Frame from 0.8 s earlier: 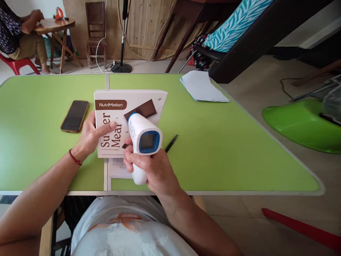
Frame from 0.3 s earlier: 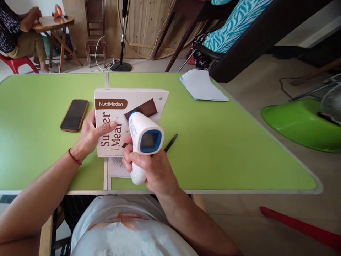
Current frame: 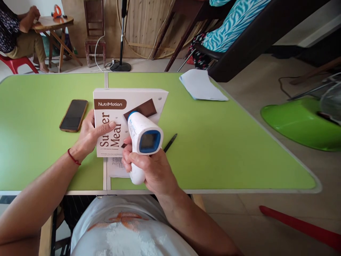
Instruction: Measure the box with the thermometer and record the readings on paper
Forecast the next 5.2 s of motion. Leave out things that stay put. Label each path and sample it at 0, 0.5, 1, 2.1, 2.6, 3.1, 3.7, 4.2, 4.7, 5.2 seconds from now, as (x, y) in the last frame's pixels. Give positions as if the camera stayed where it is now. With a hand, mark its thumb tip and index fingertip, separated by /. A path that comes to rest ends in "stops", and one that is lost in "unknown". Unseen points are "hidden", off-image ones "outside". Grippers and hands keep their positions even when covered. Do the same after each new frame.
white NutriMotion Super Meal box: (125, 122) (126, 121) (124, 108) (120, 104) stops
white and blue infrared thermometer: (143, 142) (143, 142) (167, 129) (161, 126) stops
black pen: (170, 143) (170, 143) hidden (165, 152) (182, 150) (182, 158) stops
left hand: (117, 123)/(108, 115) (117, 124)/(108, 115) (113, 122)/(103, 101) (110, 129)/(102, 114) (131, 157)/(132, 159) (128, 158)/(132, 159) stops
right hand: (124, 155)/(129, 157) (123, 157)/(128, 156) (148, 152)/(152, 140) (175, 146)/(171, 150) (156, 150)/(156, 150) (151, 154)/(154, 157) (149, 155)/(153, 159) (151, 155)/(154, 159) stops

